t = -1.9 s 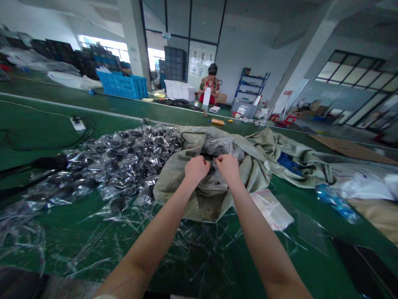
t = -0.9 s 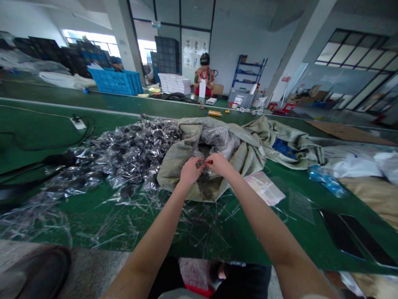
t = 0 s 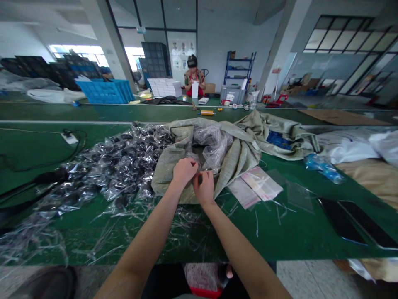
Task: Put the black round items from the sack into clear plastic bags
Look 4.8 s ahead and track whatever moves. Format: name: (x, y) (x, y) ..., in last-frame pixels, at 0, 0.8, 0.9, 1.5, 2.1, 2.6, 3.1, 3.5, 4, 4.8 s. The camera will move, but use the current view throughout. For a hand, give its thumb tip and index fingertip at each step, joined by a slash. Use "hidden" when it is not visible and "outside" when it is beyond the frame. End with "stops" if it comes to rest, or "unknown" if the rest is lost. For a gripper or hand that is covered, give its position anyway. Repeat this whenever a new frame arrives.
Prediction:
black round item: (200, 179) (201, 180) (201, 178) (200, 180) (199, 179) (202, 178) (209, 169) (201, 172) (197, 169) (201, 166)
clear plastic bag: (198, 174) (200, 172) (200, 171) (197, 174) (198, 174) (198, 172) (207, 163) (203, 163) (196, 160) (200, 164)
left hand: (197, 163)/(196, 166) (193, 158)/(193, 168) (193, 160)/(193, 169) (189, 162)/(189, 169) (195, 168)/(196, 168) (180, 158)/(181, 159) unknown
right hand: (197, 176)/(196, 176) (211, 165)/(211, 170) (211, 165)/(210, 171) (204, 171)/(203, 171) (199, 168)/(195, 169) (202, 164)/(200, 166) (214, 154)/(211, 154) (214, 153)/(212, 153) (205, 162)/(204, 163) (208, 156)/(209, 160)

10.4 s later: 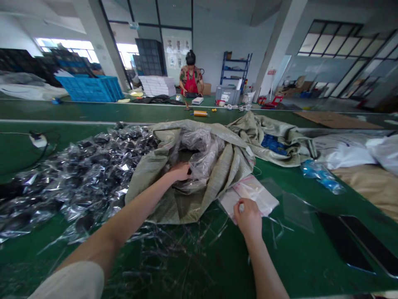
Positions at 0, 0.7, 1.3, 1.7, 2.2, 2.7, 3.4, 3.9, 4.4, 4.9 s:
black round item: hidden hidden hidden hidden hidden hidden (183, 169) (189, 181) (193, 191) (209, 186)
clear plastic bag: (234, 203) (193, 205) (183, 201) (186, 200) (188, 200) (179, 203) (154, 181) (172, 181) (178, 188) (196, 186)
left hand: (192, 175)/(192, 171) (182, 202)/(188, 198) (169, 192)/(167, 204) (176, 196)/(175, 202) (180, 199)/(177, 205) (163, 200)/(158, 210) (145, 184)/(140, 195) (163, 183)/(160, 190) (164, 185)/(160, 191) (188, 182)/(188, 179)
right hand: (239, 203)/(238, 204) (205, 192)/(209, 195) (194, 211)/(202, 188) (193, 200)/(193, 202) (190, 200)/(192, 205) (184, 203)/(191, 216) (182, 173)/(181, 164) (178, 178)/(181, 185) (185, 184)/(189, 191) (206, 189)/(208, 178)

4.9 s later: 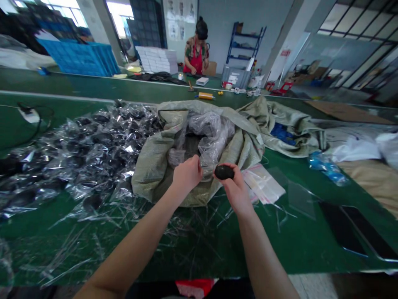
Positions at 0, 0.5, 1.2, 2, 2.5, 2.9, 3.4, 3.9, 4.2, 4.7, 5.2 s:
black round item: (224, 172) (214, 176) (209, 171) (208, 165) (211, 167) (210, 172) (211, 174) (201, 170) (199, 167) (196, 170) (192, 180)
clear plastic bag: (206, 172) (207, 171) (202, 166) (200, 155) (201, 164) (201, 171) (206, 170) (202, 164) (199, 160) (195, 162) (188, 171)
left hand: (199, 168)/(198, 164) (205, 168)/(203, 169) (203, 169)/(201, 171) (198, 169)/(194, 168) (205, 178)/(207, 180) (205, 178)/(203, 183) (205, 171)/(205, 172) (194, 164)/(195, 167) (188, 161)/(188, 163) (185, 160)/(186, 163) (175, 170)/(180, 167)
right hand: (220, 175)/(222, 164) (211, 181)/(213, 171) (209, 176)/(211, 169) (209, 170)/(212, 167) (212, 173)/(216, 168) (210, 176)/(214, 168) (209, 177)/(207, 167) (211, 160)/(207, 150) (206, 155)/(203, 149) (201, 154)/(198, 147) (196, 162)/(190, 156)

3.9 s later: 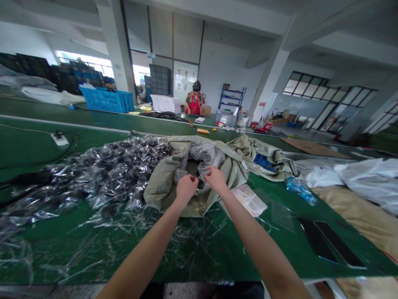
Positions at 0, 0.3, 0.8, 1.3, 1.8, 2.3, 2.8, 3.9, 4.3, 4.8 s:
black round item: (200, 184) (199, 181) (197, 182) (195, 188) (196, 194) (189, 189) (192, 193) (196, 202) (196, 203) (197, 206)
clear plastic bag: (201, 179) (199, 176) (197, 177) (192, 182) (198, 188) (191, 183) (192, 186) (197, 196) (197, 196) (197, 200)
left hand: (196, 179)/(196, 182) (192, 176)/(191, 178) (190, 175)/(190, 177) (184, 181)/(186, 180) (192, 186)/(194, 188) (186, 181)/(185, 182) (186, 184)/(185, 187) (197, 189)/(199, 187) (198, 190)/(200, 188) (197, 190)/(199, 190)
right hand: (208, 177)/(205, 170) (204, 172)/(202, 168) (201, 171)/(199, 166) (198, 175)/(194, 171) (198, 176)/(198, 171) (199, 187)/(201, 184) (205, 184)/(204, 186) (202, 190)/(198, 190) (201, 191)/(198, 191) (202, 191)/(198, 193)

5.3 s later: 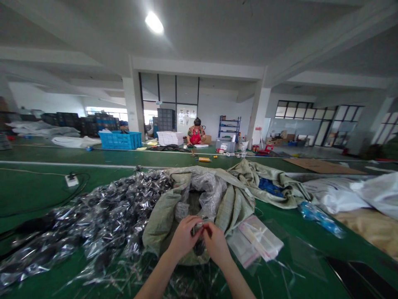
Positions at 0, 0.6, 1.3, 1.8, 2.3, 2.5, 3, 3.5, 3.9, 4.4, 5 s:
black round item: (199, 248) (203, 249) (198, 248) (199, 249) (203, 253) (206, 251) (212, 235) (207, 231) (206, 222) (203, 219) (206, 227)
clear plastic bag: (200, 239) (201, 240) (197, 239) (199, 241) (202, 243) (203, 239) (210, 225) (210, 226) (205, 213) (202, 218) (204, 224)
left hand: (199, 227)/(203, 223) (204, 226)/(202, 231) (201, 224)/(198, 232) (199, 229)/(201, 229) (199, 226)/(201, 228) (193, 217)/(194, 218) (181, 222)/(180, 221) (199, 220)/(200, 222) (199, 212)/(199, 213) (195, 211)/(195, 212) (196, 216)/(195, 212)
right hand: (206, 231)/(201, 232) (208, 233)/(204, 234) (201, 233)/(198, 235) (202, 232)/(198, 234) (205, 231)/(201, 235) (208, 229)/(205, 233) (218, 215)/(215, 215) (221, 210)/(221, 211) (217, 212)/(217, 211) (212, 213)/(212, 214) (216, 217)/(215, 214)

